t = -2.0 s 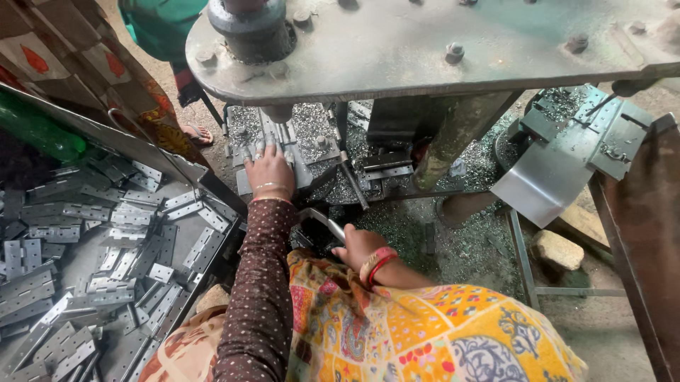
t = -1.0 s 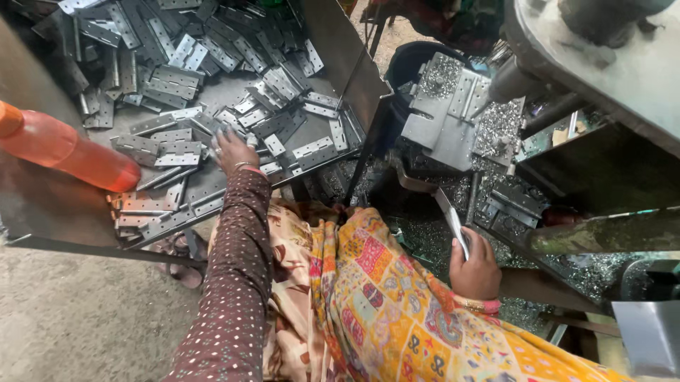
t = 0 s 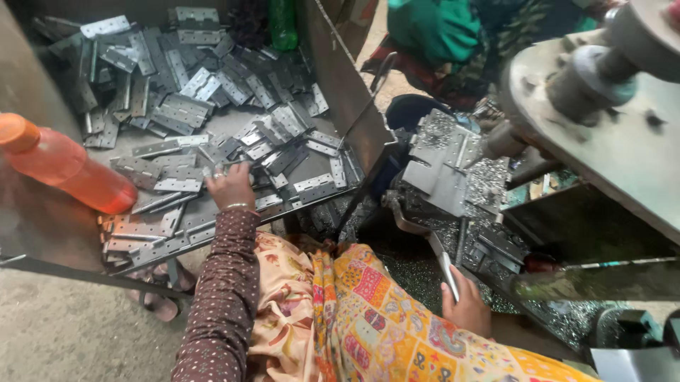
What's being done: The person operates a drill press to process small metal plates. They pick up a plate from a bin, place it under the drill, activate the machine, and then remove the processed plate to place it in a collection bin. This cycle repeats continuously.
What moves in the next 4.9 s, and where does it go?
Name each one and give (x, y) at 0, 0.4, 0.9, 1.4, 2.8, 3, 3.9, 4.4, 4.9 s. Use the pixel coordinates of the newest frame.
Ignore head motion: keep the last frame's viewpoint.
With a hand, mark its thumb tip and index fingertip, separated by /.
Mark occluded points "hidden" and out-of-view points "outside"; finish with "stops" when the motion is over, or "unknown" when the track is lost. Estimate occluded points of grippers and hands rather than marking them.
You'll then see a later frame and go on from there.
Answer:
bent metal drill press lever: (439, 253) (438, 254) (439, 255) (432, 252) (427, 259) (430, 261) stops
steel hinge plate: (220, 163) (287, 195) (458, 193) (451, 180) (448, 177) (449, 180) (455, 176) (457, 168) (458, 163)
left hand: (243, 173)/(245, 164) (297, 198)/(305, 189) (453, 222)/(471, 211) (441, 199)/(441, 189) (438, 213)/(439, 194) (439, 209)/(441, 190) (447, 199)/(441, 191) (448, 190)/(444, 180) (445, 196)/(437, 189)
right hand: (445, 285)/(453, 267) (433, 293)/(452, 264) (442, 285)/(451, 283) (427, 284)/(444, 283) (420, 288)/(439, 283) (422, 290)/(439, 286) (423, 289)/(441, 288) (423, 293)/(439, 288) (420, 296)/(434, 295)

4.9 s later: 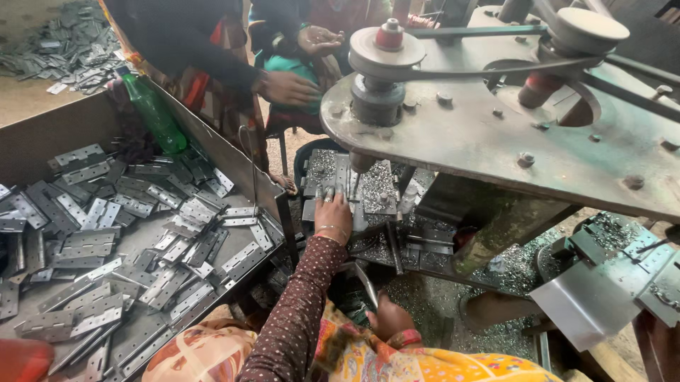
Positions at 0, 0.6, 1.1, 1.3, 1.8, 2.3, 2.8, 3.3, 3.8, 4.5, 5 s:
bent metal drill press lever: (364, 282) (364, 285) (363, 284) (364, 267) (365, 264) (363, 265) (365, 264) (362, 268) (362, 278) stops
steel hinge plate: (345, 184) (345, 178) (346, 178) (346, 184) (345, 198) (347, 224) (325, 195) (322, 215) (345, 203) (343, 197) (348, 188)
left hand: (346, 215)/(340, 212) (349, 209)/(341, 206) (348, 206)/(342, 207) (348, 218)/(340, 214) (343, 228)/(343, 214) (342, 248)/(340, 233) (338, 206)/(330, 210) (337, 237)/(322, 209) (349, 222)/(342, 206) (341, 218)/(339, 206) (345, 215)/(343, 203)
right hand: (366, 314)/(379, 307) (368, 315)/(381, 307) (366, 312)/(379, 306) (374, 283)/(381, 270) (373, 283)/(375, 280) (371, 282)/(374, 280) (374, 286)/(374, 281) (363, 293)/(375, 272) (363, 301)/(378, 298) (363, 312)/(377, 302) (364, 311)/(377, 307)

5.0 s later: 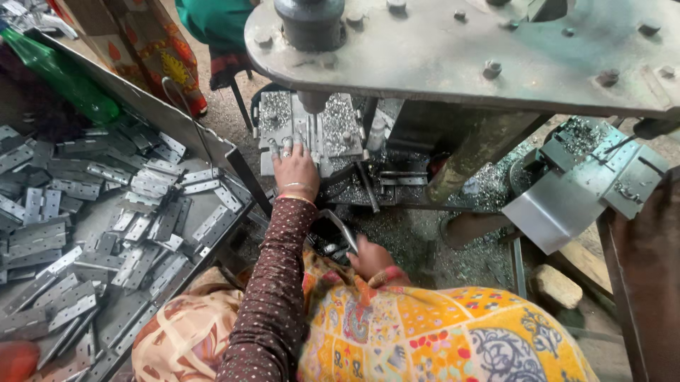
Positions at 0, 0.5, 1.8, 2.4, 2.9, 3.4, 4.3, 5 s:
bent metal drill press lever: (340, 225) (341, 230) (316, 210) (320, 213) (330, 209) (335, 213) (340, 222) (340, 221)
steel hinge plate: (307, 132) (306, 128) (300, 117) (300, 117) (300, 117) (300, 117) hidden hidden
steel hinge plate: hidden hidden (87, 265) (83, 272) (242, 199) (292, 164) (304, 144) (303, 133)
left hand: (309, 162)/(305, 149) (309, 162)/(303, 154) (137, 274)/(109, 266) (129, 272)/(120, 269) (228, 214)/(221, 203) (292, 193)/(287, 173) (308, 170)/(302, 157) (306, 159)/(302, 148)
right hand: (346, 256)/(359, 249) (347, 254)/(360, 246) (338, 226)/(337, 223) (340, 228)/(340, 225) (342, 229)/(344, 227) (341, 244)/(356, 233) (347, 250)/(361, 237) (344, 250)/(360, 238)

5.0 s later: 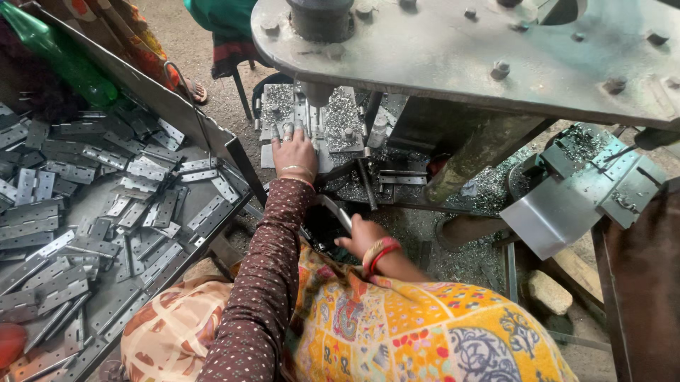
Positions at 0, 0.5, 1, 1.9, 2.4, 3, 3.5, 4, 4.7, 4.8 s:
steel hinge plate: (307, 123) (310, 121) (311, 115) (319, 171) (288, 142) (308, 146) (309, 138) (310, 128) (311, 117) (310, 113)
left hand: (309, 149)/(305, 139) (307, 149)/(305, 140) (308, 147)/(306, 136) (310, 184)/(310, 174) (304, 161)/(302, 148) (310, 168)/(305, 150) (308, 164)/(303, 149) (310, 154)/(304, 141) (307, 149)/(303, 132) (308, 144)/(304, 131)
right hand: (342, 243)/(358, 231) (341, 243)/(358, 231) (341, 243)/(358, 230) (350, 217)/(355, 202) (350, 222)/(351, 210) (338, 244)/(355, 229) (343, 251)/(356, 237) (341, 250)/(355, 242) (338, 240)/(356, 230) (338, 238)/(356, 229)

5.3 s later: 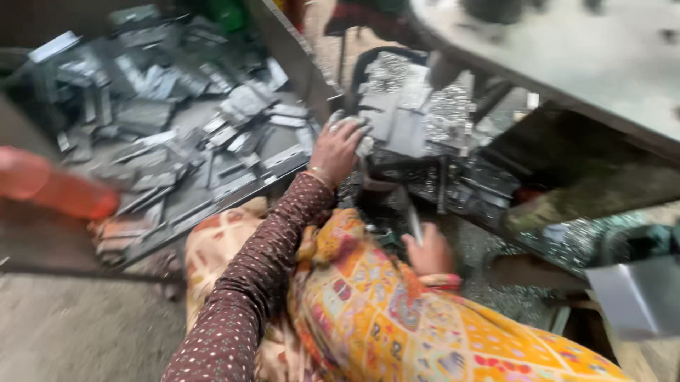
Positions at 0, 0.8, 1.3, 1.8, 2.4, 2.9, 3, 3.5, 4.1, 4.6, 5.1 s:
bent metal drill press lever: (411, 215) (406, 189) (407, 189) (406, 191) (402, 194) (399, 210) (401, 209) (404, 203) (400, 210) stops
steel hinge plate: hidden (225, 136) (227, 135) (271, 138) (397, 135) (404, 116) (406, 116) (409, 103) (409, 108) (410, 103) (411, 95)
left hand: (355, 151)/(365, 128) (248, 148)/(241, 134) (250, 140)/(247, 135) (269, 145)/(260, 130) (387, 162)/(386, 141) (397, 136)/(391, 127) (396, 139)/(393, 124) (397, 134)/(394, 124) (398, 135)/(397, 123) (398, 133)/(397, 118) (401, 117)/(400, 107)
right hand: (405, 235)/(423, 227) (417, 214)/(419, 213) (418, 213)/(420, 210) (411, 218)/(413, 213) (402, 232)/(415, 207) (399, 236)/(413, 232) (397, 237)/(412, 234) (398, 229)/(415, 227) (395, 236)/(411, 233) (392, 241)/(407, 239) (395, 235)/(409, 234)

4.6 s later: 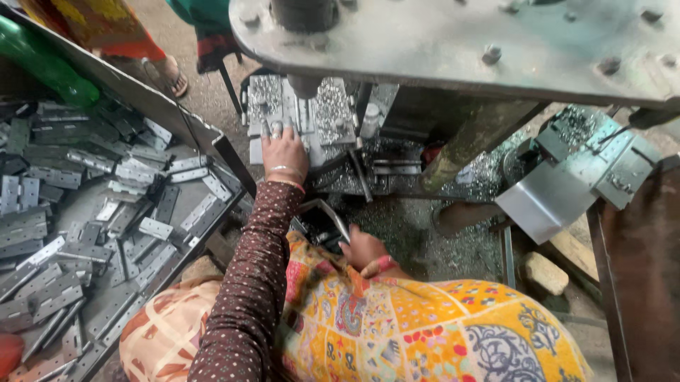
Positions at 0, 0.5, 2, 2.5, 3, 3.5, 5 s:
bent metal drill press lever: (335, 218) (334, 218) (329, 207) (332, 222) (335, 217) (333, 222) (312, 196)
steel hinge plate: (299, 116) (298, 108) (302, 148) (297, 139) (299, 122) (297, 119) (276, 97)
left hand: (299, 148)/(294, 134) (297, 132)/(293, 122) (302, 176)/(298, 159) (298, 164)/(295, 154) (298, 149)/(293, 132) (295, 146)/(292, 126) (159, 181)/(114, 160)
right hand: (338, 248)/(352, 240) (340, 241)/(353, 234) (335, 222)/(343, 202) (340, 253)/(351, 233) (340, 249)/(352, 237) (338, 247)/(351, 237) (334, 212)/(335, 207)

